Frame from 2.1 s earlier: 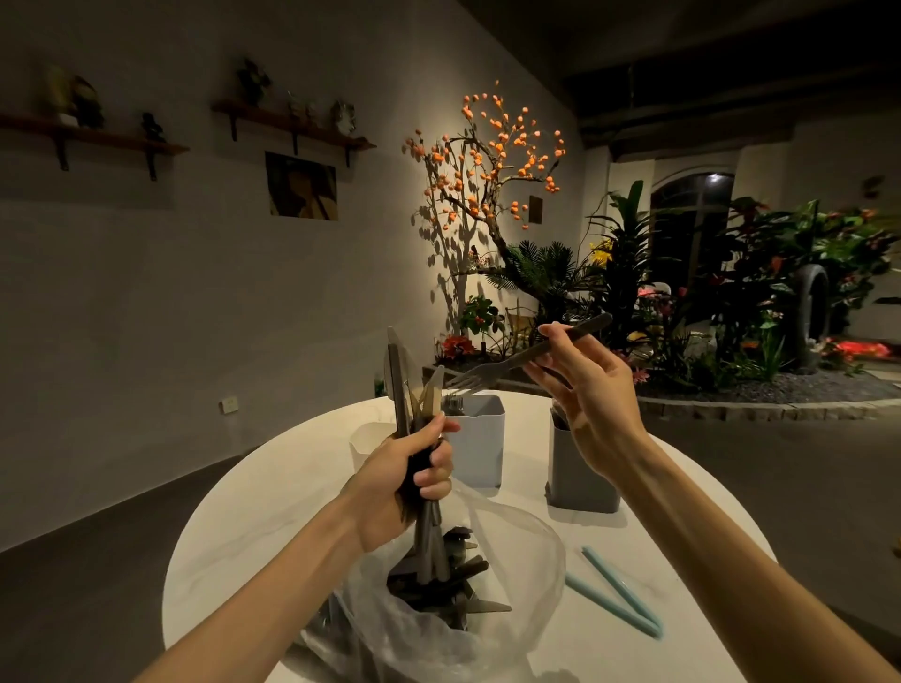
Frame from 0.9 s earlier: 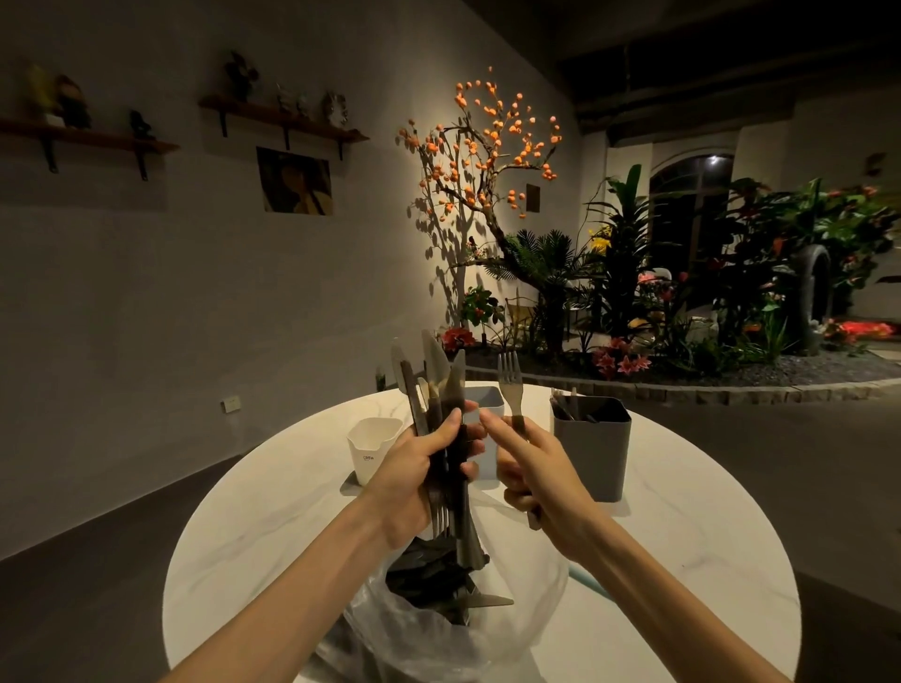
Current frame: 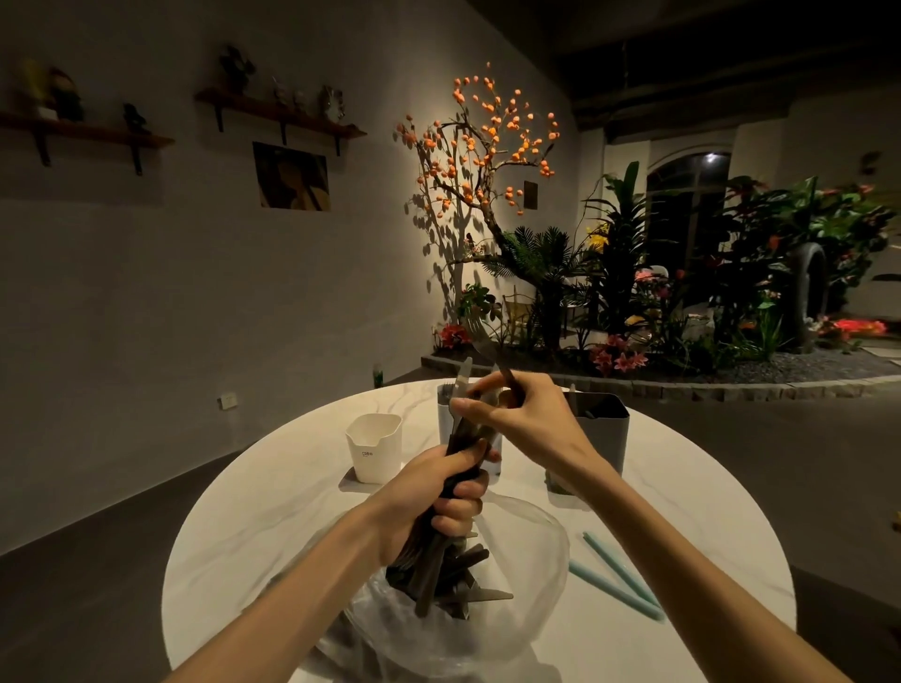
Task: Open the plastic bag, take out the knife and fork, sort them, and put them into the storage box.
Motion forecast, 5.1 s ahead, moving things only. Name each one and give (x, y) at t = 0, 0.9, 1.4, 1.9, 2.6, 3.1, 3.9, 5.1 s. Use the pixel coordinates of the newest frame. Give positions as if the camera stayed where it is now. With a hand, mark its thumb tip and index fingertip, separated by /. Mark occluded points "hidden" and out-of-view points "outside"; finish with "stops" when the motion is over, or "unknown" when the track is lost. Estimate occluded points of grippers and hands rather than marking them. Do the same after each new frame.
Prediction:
bunch of dark plastic knives: (450, 486) (402, 447) (405, 419) (443, 446) (452, 463) (463, 457) (473, 466) (474, 456)
bunch of dark plastic forks: (510, 380) (609, 354) (521, 394) (525, 413) (530, 412) (538, 405) (553, 393) (524, 398)
left hand: (483, 449)/(496, 467) (413, 398)/(420, 426) (444, 380)/(452, 400) (451, 406)/(483, 409) (482, 428)/(500, 441) (482, 443)/(503, 430) (456, 416)/(496, 420) (470, 422)/(516, 448)
right hand: (454, 398)/(466, 392) (552, 351)/(548, 368) (504, 391)/(487, 419) (518, 376)/(501, 406) (478, 394)/(475, 411) (482, 391)/(483, 409) (501, 384)/(499, 403) (478, 388)/(475, 401)

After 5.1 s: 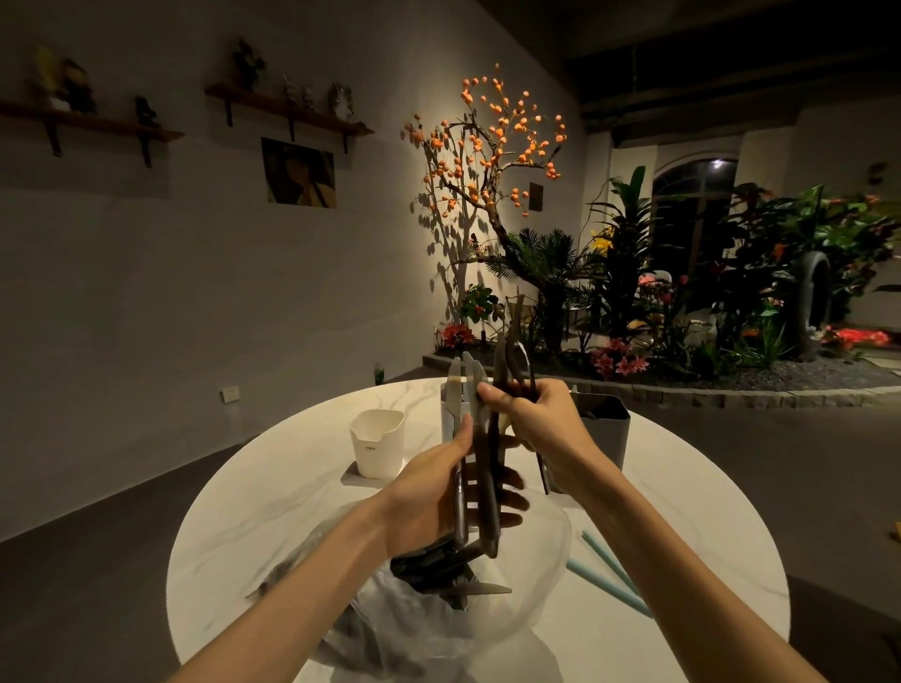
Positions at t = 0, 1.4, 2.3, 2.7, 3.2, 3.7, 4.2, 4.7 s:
bunch of dark plastic knives: (479, 451) (533, 559) (540, 498) (512, 353) (421, 391) (413, 405) (497, 369) (601, 332)
bunch of dark plastic forks: (529, 394) (639, 566) (643, 512) (621, 352) (486, 346) (451, 387) hidden hidden
left hand: (476, 418)/(519, 445) (586, 597)/(564, 609) (589, 505)/(564, 520) (549, 358)/(526, 368) (451, 387)/(439, 394) (442, 401)/(432, 409) (524, 385)/(514, 381) (549, 392)/(556, 383)
right hand: (484, 385)/(480, 398) (589, 519)/(596, 574) (584, 456)/(612, 502) (604, 310)/(605, 359) (481, 311)/(475, 345) (440, 347)/(446, 354) (483, 290)/(493, 325) (604, 264)/(611, 304)

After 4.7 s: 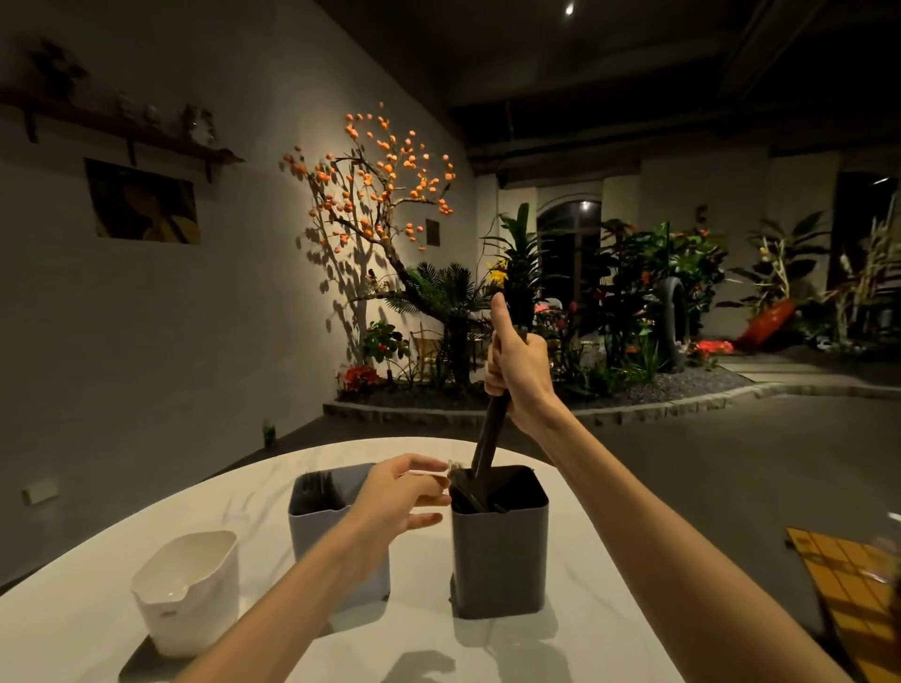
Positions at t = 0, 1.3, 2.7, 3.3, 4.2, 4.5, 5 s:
bunch of dark plastic knives: (497, 401) (480, 500) hidden hidden hidden hidden hidden
left hand: (439, 485)/(447, 470) (389, 485)/(403, 475) outside outside outside outside outside
right hand: (492, 303)/(507, 357) (491, 392)/(480, 423) outside outside outside/(260, 666) (274, 616)/(270, 610) (268, 570)/(252, 582)

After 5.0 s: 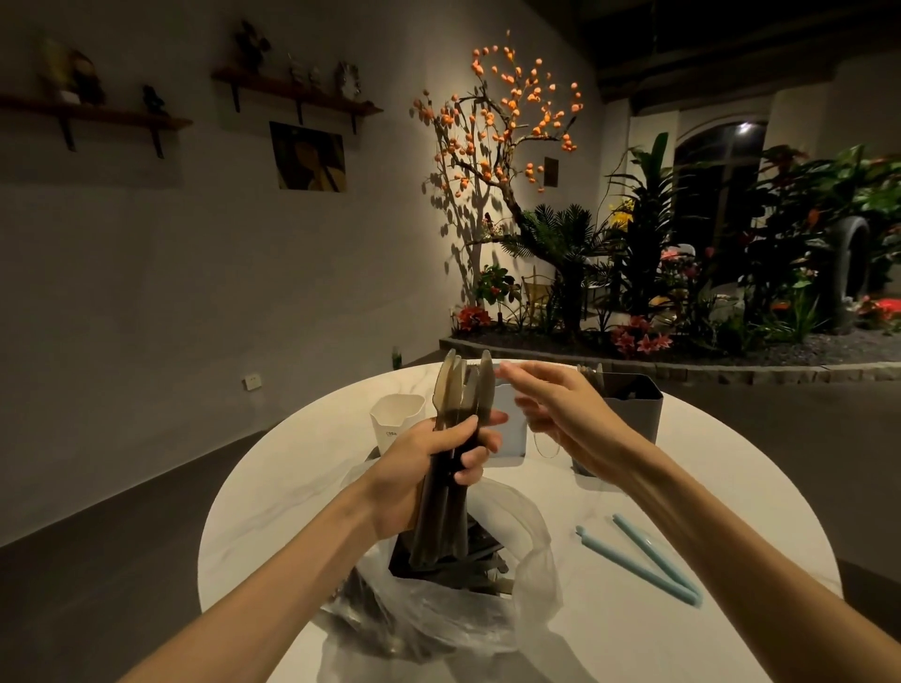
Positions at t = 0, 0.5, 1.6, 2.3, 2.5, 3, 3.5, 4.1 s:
bunch of dark plastic knives: (452, 458) (444, 460) (349, 403) (477, 345) (548, 340) (632, 458) (601, 474) (613, 500)
left hand: (480, 419)/(509, 427) (477, 412)/(500, 423) (383, 382)/(368, 399) (507, 333)/(510, 346) (549, 309)/(577, 333) (597, 441)/(607, 445) (591, 483)/(601, 482) (582, 528)/(587, 519)
right hand: (505, 368)/(489, 379) (476, 372)/(469, 396) (384, 390)/(393, 391) (468, 277)/(459, 302) (556, 258)/(535, 276) (566, 404)/(569, 408) (567, 443)/(576, 470) (574, 431)/(578, 473)

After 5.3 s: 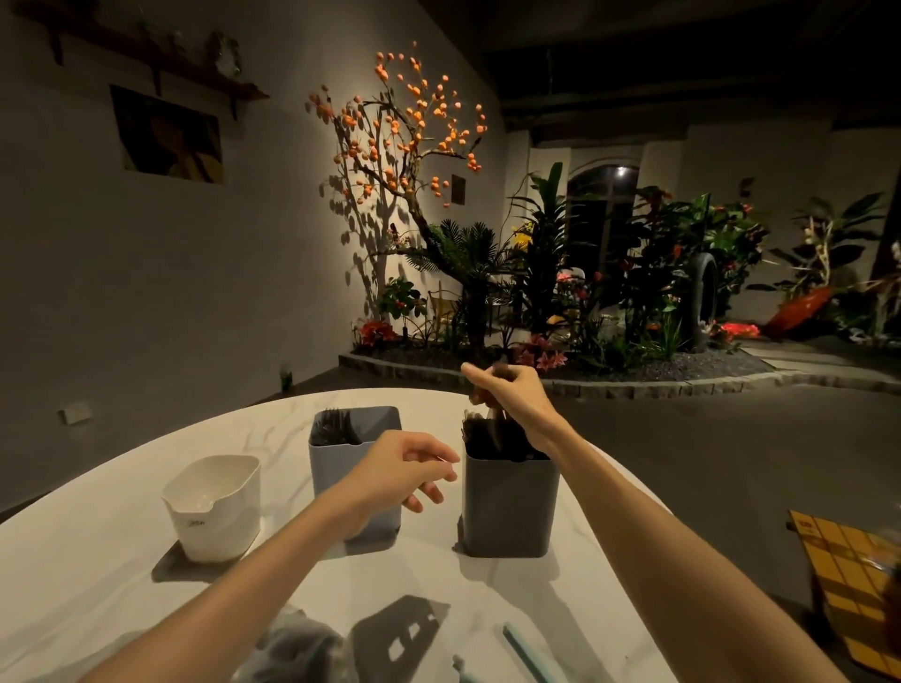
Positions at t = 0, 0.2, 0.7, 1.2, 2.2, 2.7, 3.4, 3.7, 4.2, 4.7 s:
clear plastic bag of cutlery: (289, 651) (289, 651) (289, 651) outside outside outside outside stops
bunch of dark plastic knives: hidden hidden hidden hidden hidden outside (167, 649) (126, 644) (266, 599) (340, 601)
left hand: (453, 462)/(459, 459) (452, 454)/(460, 452) (296, 604)/(316, 607) outside outside outside (177, 680)/outside (190, 570)/(187, 611) (292, 514)/(313, 521) (371, 539)/(401, 528)
right hand: (465, 365)/(474, 391) (464, 361)/(468, 376) (294, 558)/(310, 574) outside outside outside (126, 570)/(181, 480) (141, 590)/(192, 495) (316, 664)/(287, 673) (470, 598)/(428, 630)

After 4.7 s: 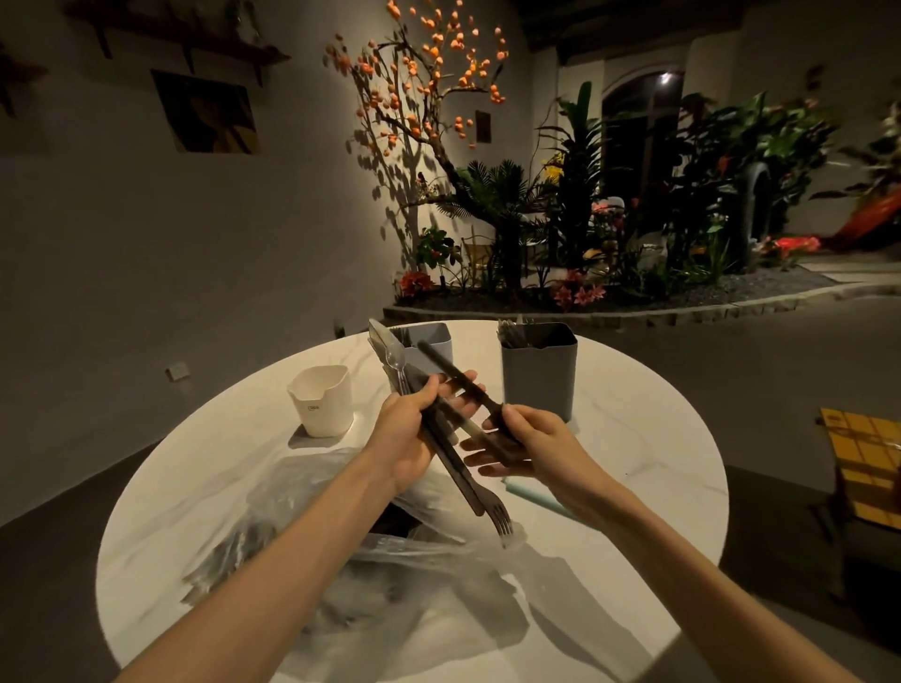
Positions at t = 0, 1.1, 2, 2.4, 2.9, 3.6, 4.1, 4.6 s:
bunch of dark plastic knives: (425, 415) (420, 418) (379, 389) (379, 420) (443, 432) (431, 447) (433, 446) (416, 450)
bunch of dark plastic forks: (476, 393) (480, 387) (484, 426) (533, 410) (497, 393) (522, 392) (512, 402) (501, 387)
left hand: (440, 379)/(458, 375) (437, 381)/(460, 383) (380, 353)/(386, 353) (386, 382)/(395, 382) (456, 398)/(475, 415) (464, 406)/(472, 431) (476, 416)/(478, 437) (459, 419)/(457, 435)
right hand: (505, 408)/(481, 431) (492, 389)/(490, 376) (433, 426)/(454, 462) (488, 358)/(509, 381) (444, 345)/(460, 351) (502, 334)/(487, 364) (460, 369)/(466, 385) (445, 362)/(451, 363)

